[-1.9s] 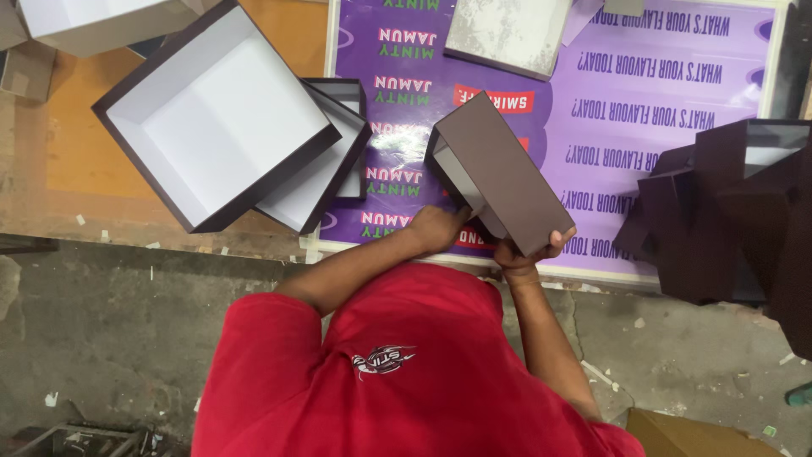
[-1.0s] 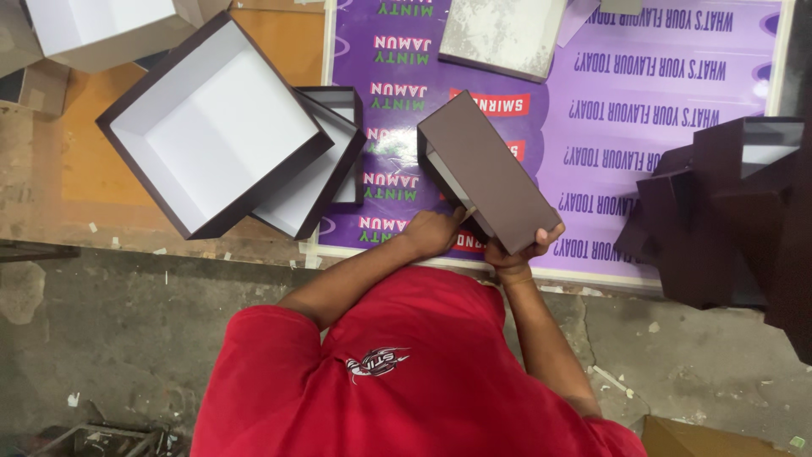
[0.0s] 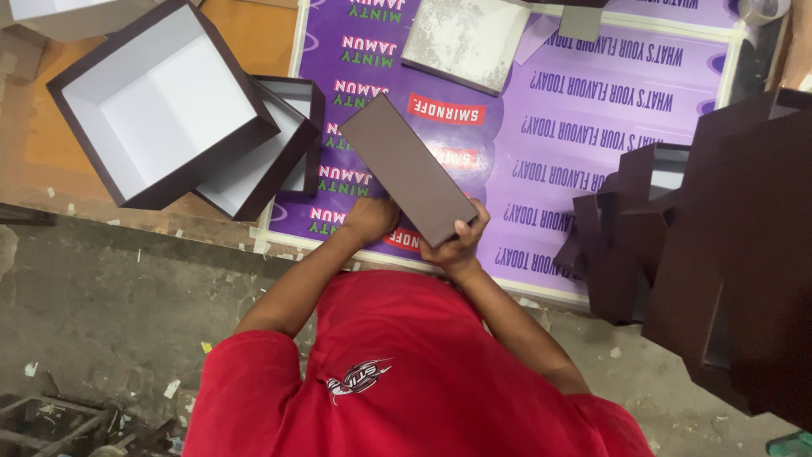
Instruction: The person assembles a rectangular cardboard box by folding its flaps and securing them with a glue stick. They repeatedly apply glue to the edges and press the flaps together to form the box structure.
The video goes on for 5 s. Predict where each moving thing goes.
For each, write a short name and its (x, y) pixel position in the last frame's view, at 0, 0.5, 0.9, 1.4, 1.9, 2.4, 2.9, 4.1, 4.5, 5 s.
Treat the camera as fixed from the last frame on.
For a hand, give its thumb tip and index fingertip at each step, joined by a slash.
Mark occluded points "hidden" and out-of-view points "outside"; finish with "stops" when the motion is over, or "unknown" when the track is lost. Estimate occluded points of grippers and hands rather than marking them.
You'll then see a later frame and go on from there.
brown cardboard box with white interior: (409, 170) (407, 171) (406, 172) (406, 172) (408, 170) (409, 171) (408, 169) (402, 163) (384, 164) (386, 158)
left hand: (396, 213)/(390, 210) (397, 214)/(389, 217) (399, 212)/(391, 210) (398, 211)/(391, 207) (398, 211)/(393, 204) (399, 209)/(393, 198) (399, 210)/(394, 197) (363, 176)/(362, 176) (407, 207)/(410, 197) (362, 176)/(361, 160)
right hand: (427, 228)/(458, 221) (421, 227)/(457, 222) (421, 227)/(457, 222) (428, 225)/(458, 222) (430, 227)/(456, 222) (431, 228)/(458, 223) (429, 228)/(458, 223) (440, 209)/(466, 191) (409, 217)/(431, 181) (372, 173)/(390, 109)

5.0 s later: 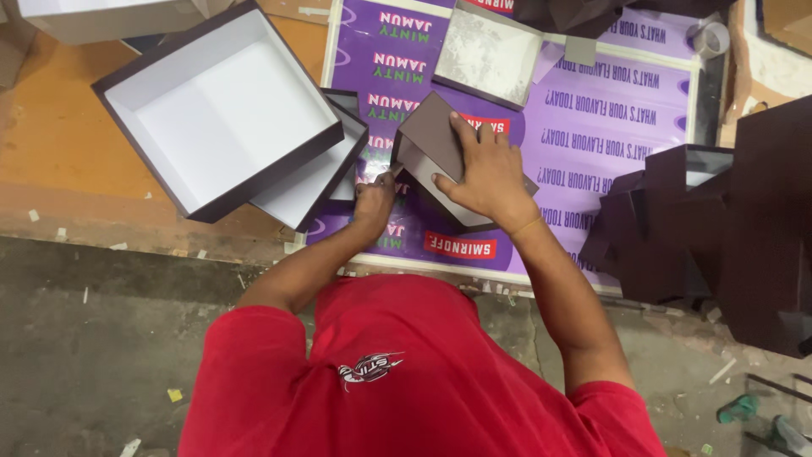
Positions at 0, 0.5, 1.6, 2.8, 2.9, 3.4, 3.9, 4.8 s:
brown cardboard box with white interior: (457, 163) (451, 152) (505, 178) (525, 194) (521, 184) (490, 155) (503, 171) (489, 160)
blue glue stick with white tip: (393, 174) (420, 183) (452, 164) hidden hidden (428, 157) (432, 161) hidden
left hand: (392, 188)/(389, 172) (416, 194)/(421, 179) (447, 174)/(449, 167) (484, 226)/(484, 223) (498, 242)/(499, 237) (430, 169)/(433, 157) (442, 181)/(441, 184) (462, 202)/(460, 206)
right hand: (442, 177)/(462, 116) (482, 177)/(494, 132) (529, 168)/(542, 150) (532, 220)/(580, 205) (533, 217)/(576, 194) (516, 209)/(547, 175) (507, 232)/(525, 215) (477, 169)/(509, 105)

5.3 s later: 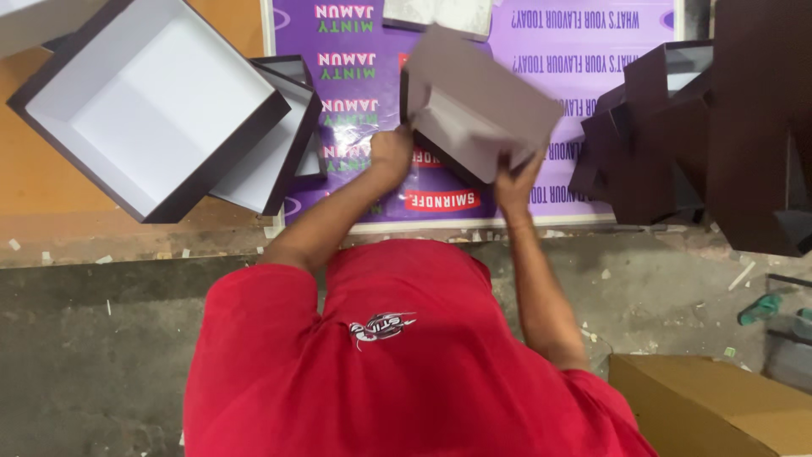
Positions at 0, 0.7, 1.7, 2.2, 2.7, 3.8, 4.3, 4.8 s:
brown cardboard box with white interior: (480, 107) (486, 82) (494, 130) (512, 144) (504, 150) (494, 152) (492, 135) (489, 154)
blue glue stick with white tip: hidden (470, 197) (442, 71) hidden hidden hidden hidden hidden
left hand: (410, 121)/(406, 125) (458, 202)/(455, 192) (436, 85)/(435, 63) unknown
right hand: (504, 142)/(547, 120) (507, 115)/(528, 100) (523, 200)/(512, 205) (482, 216)/(494, 209) (483, 218)/(492, 211) (477, 228)/(491, 183) (470, 224)/(491, 192) (464, 220)/(481, 194)

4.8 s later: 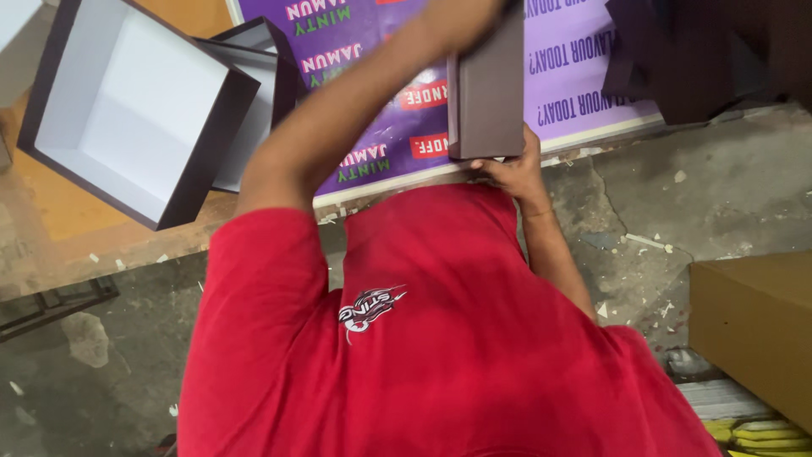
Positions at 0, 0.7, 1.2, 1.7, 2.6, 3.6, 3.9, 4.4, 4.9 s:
brown cardboard box with white interior: (488, 79) (491, 47) (485, 47) (490, 37) (470, 67) (441, 53) (421, 63) (429, 61) (428, 78)
blue glue stick with white tip: hidden (471, 112) (484, 40) outside outside outside outside (421, 124) hidden
left hand: (514, 24)/(520, 12) (484, 179)/(490, 175) unknown
right hand: (472, 161)/(489, 127) (479, 158)/(496, 114) (530, 11)/outside outside outside (445, 153)/(462, 108) (426, 149)/(443, 105) (426, 142)/(443, 90) (419, 139)/(433, 66)

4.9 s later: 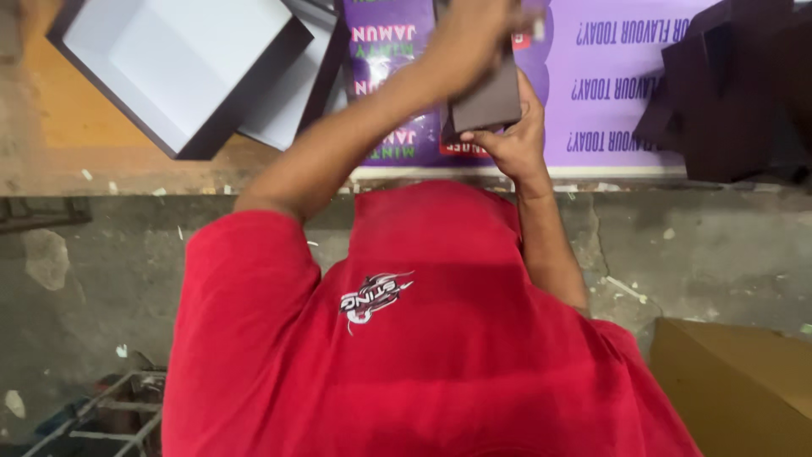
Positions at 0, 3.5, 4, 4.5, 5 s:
brown cardboard box with white interior: (485, 76) (533, 94) (530, 90) (512, 63) (522, 62)
blue glue stick with white tip: hidden hidden (470, 141) (572, 94) (421, 46)
right hand: (459, 133)/(492, 66) (494, 166)/(522, 123) (504, 154)/(530, 117) (500, 145)/(514, 114) (512, 164)/(528, 111)

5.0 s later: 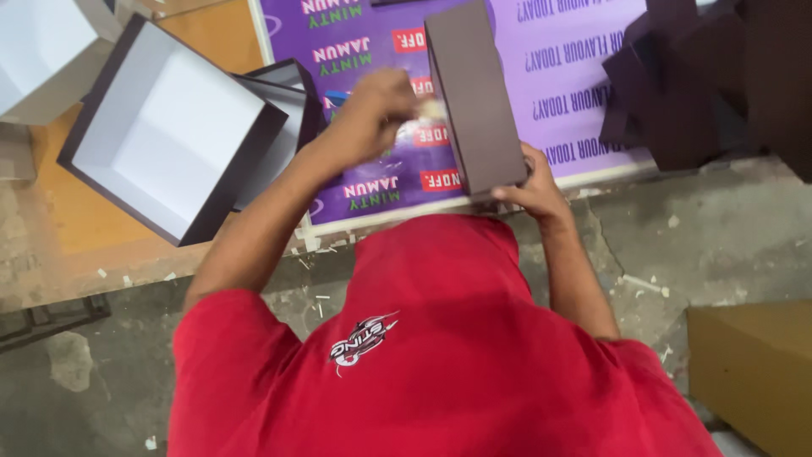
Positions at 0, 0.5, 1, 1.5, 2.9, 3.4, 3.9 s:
brown cardboard box with white interior: (476, 99) (474, 104) (469, 117) (471, 150) (445, 105) (443, 109) (454, 117)
blue glue stick with white tip: (381, 105) (432, 18) (409, 147) (402, 83) (413, 142) (335, 109) (373, 62)
left hand: (402, 119)/(433, 106) (466, 52)/(487, 35) (416, 163)/(453, 151) (422, 116)/(444, 104) (446, 161)/(467, 135) (380, 79)/(387, 69) (448, 80)/(462, 57)
right hand: (488, 189)/(493, 139) (491, 56)/(460, 27) (472, 58)/(452, 44) (454, 130)/(428, 83) (450, 183)/(469, 136) (451, 184)/(469, 123) (449, 183)/(468, 118)

